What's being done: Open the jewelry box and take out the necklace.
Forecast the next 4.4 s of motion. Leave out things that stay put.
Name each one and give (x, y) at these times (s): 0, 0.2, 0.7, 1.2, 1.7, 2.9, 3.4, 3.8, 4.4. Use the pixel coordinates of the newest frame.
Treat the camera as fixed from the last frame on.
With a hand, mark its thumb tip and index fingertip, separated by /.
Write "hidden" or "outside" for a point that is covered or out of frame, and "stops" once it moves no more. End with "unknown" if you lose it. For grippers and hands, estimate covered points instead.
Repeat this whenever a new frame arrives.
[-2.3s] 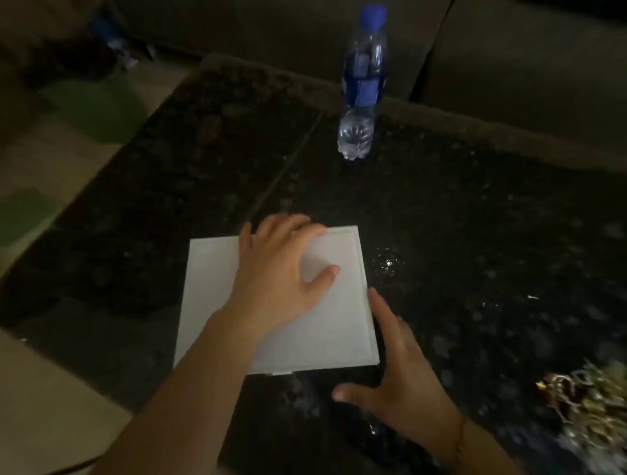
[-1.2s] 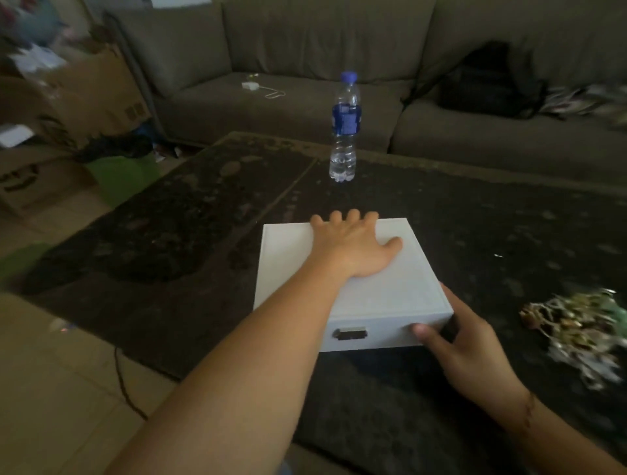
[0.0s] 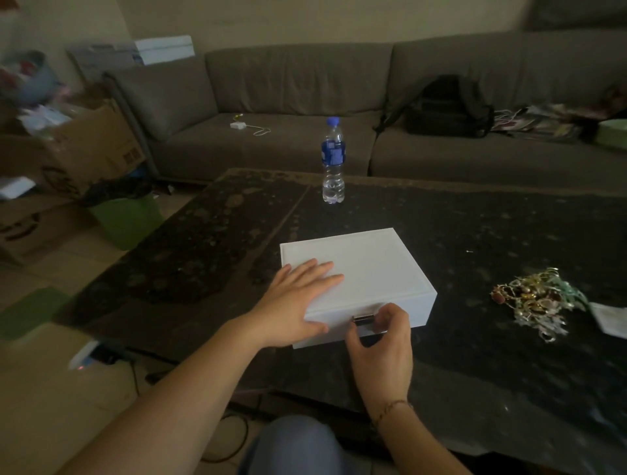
white jewelry box: (358, 286) (357, 286) (353, 270) (348, 258) (340, 254) (333, 251) (348, 248) stops
tangled bunch of silver and black necklaces: hidden hidden (347, 274) (347, 274) (347, 274) (319, 226) (402, 161) (385, 261) (430, 340)
left hand: (330, 323)/(343, 270) (330, 322)/(342, 270) (307, 214)/(301, 189) (299, 221)/(279, 203) (285, 248)/(287, 240) (289, 167)/(333, 187) (363, 72)/(420, 87) (391, 226)/(411, 233) (419, 327)/(437, 320)
right hand: (349, 326)/(376, 310) (350, 325)/(378, 313) (343, 327)/(370, 311) (342, 326)/(366, 307) (363, 308)/(383, 285) (380, 321)/(392, 278) (418, 281)/(403, 288) (517, 297)/(503, 306) (442, 352)/(437, 330)

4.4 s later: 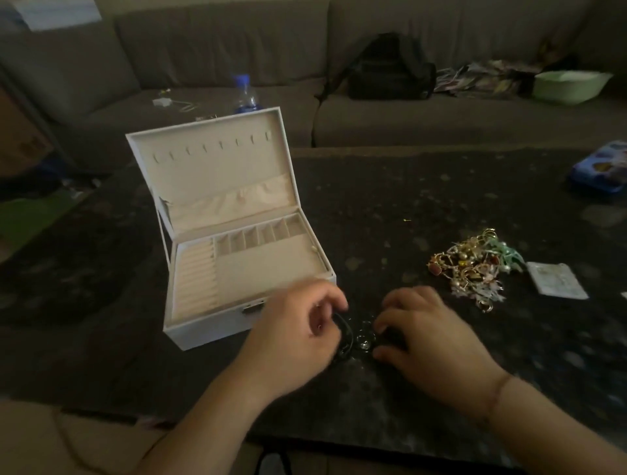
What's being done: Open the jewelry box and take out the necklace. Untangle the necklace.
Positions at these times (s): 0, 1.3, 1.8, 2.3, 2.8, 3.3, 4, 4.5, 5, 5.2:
tangled bunch of silver and black necklaces: (348, 335) (329, 339) (335, 337) (311, 321) (282, 305) (298, 311) (316, 330) (330, 347) (330, 336) (329, 338)
left hand: (335, 321)/(351, 311) (324, 336)/(313, 324) (328, 328)/(323, 337) (292, 289)/(303, 299) (233, 267)/(254, 273) (275, 258)/(291, 267) (300, 267)/(318, 287) (348, 333)/(353, 299) (322, 319)/(335, 257) (328, 314)/(333, 244)
right hand: (366, 345)/(362, 318) (383, 325)/(375, 296) (380, 307)/(376, 314) (398, 279)/(394, 295) (412, 282)/(407, 299) (380, 298)/(373, 281) (354, 311)/(345, 311) (378, 272)/(373, 281) (376, 287)/(370, 276) (354, 300)/(339, 304)

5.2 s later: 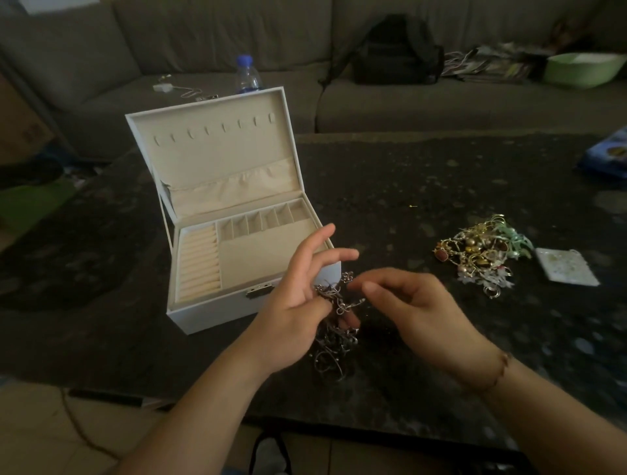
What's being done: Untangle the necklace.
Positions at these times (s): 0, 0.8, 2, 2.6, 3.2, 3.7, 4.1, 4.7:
tangled bunch of silver and black necklaces: (335, 321) (337, 329) (345, 333) (337, 337) (332, 330) (340, 338) stops
left hand: (334, 298)/(339, 227) (347, 296)/(352, 264) (346, 293)/(353, 299) (343, 301)/(347, 305) (329, 295)/(337, 298) (347, 303)/(352, 305) (329, 294)/(335, 302) (333, 297)/(333, 308)
right hand: (361, 284)/(346, 287) (370, 284)/(370, 301) (353, 290)/(347, 305) (356, 316)/(351, 315) (356, 309)/(357, 313) (354, 312)/(346, 307) (372, 309)/(358, 303) (377, 288)/(362, 286)

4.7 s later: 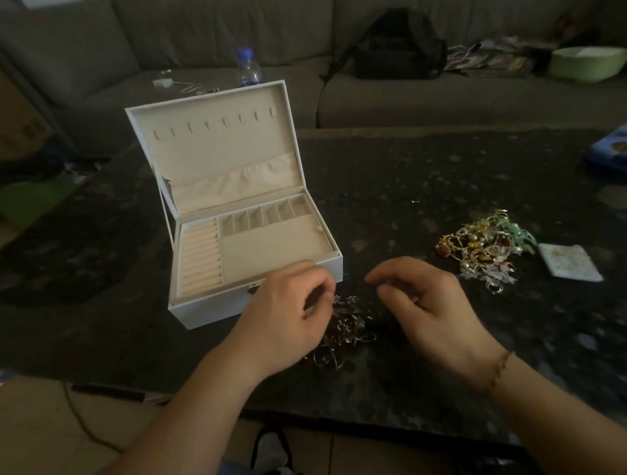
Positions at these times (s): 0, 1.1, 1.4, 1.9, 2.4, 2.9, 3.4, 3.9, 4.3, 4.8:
tangled bunch of silver and black necklaces: (343, 329) (354, 335) (357, 333) (339, 316) (344, 318) (358, 328) (357, 325) (355, 322) (346, 328) (328, 326)
left hand: (335, 292)/(335, 302) (349, 314)/(348, 323) (348, 320)/(342, 329) (324, 275)/(332, 285) (337, 283)/(338, 289) (368, 301)/(373, 301) (350, 287)/(360, 285) (331, 295)/(332, 295) (301, 340)/(316, 336) (321, 337)/(323, 325)
right hand: (379, 283)/(364, 281) (358, 300)/(357, 306) (357, 306)/(355, 311) (362, 313)/(366, 308) (378, 275)/(378, 287) (392, 270)/(380, 266) unknown

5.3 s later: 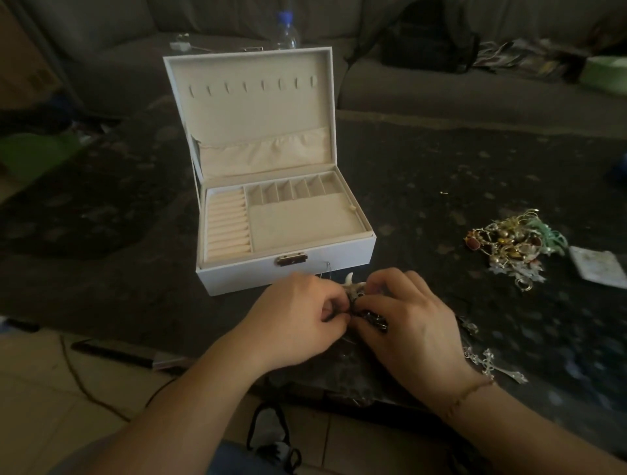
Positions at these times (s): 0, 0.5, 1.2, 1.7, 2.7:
tangled bunch of silver and black necklaces: (357, 306) (357, 305) (387, 311) (370, 314) (398, 312)
left hand: (352, 316)/(346, 324) (316, 274)/(311, 292) (388, 292)/(397, 284) (373, 278)/(371, 277) (406, 284)/(415, 291)
right hand: (354, 321)/(356, 317) (380, 284)/(380, 287) (404, 259)/(405, 274) (410, 269)/(413, 274) (428, 254)/(425, 280)

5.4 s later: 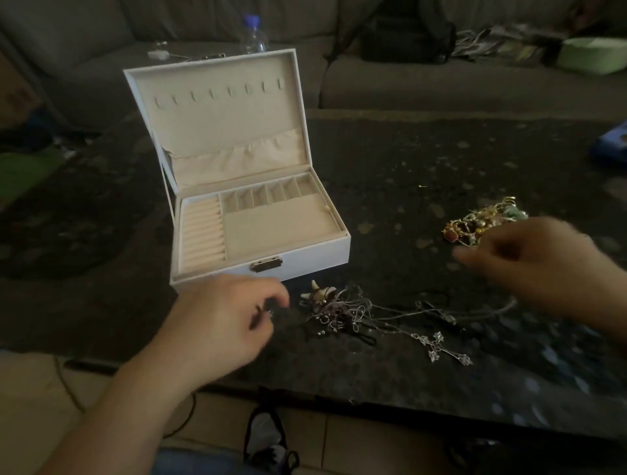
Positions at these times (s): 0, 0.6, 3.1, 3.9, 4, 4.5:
tangled bunch of silver and black necklaces: (341, 311) (337, 315) hidden (324, 308) (326, 309) (327, 299)
left hand: (273, 315)/(287, 302) (326, 296)/(316, 288) unknown
right hand: (448, 248)/(493, 283) (314, 288)/(324, 291) unknown

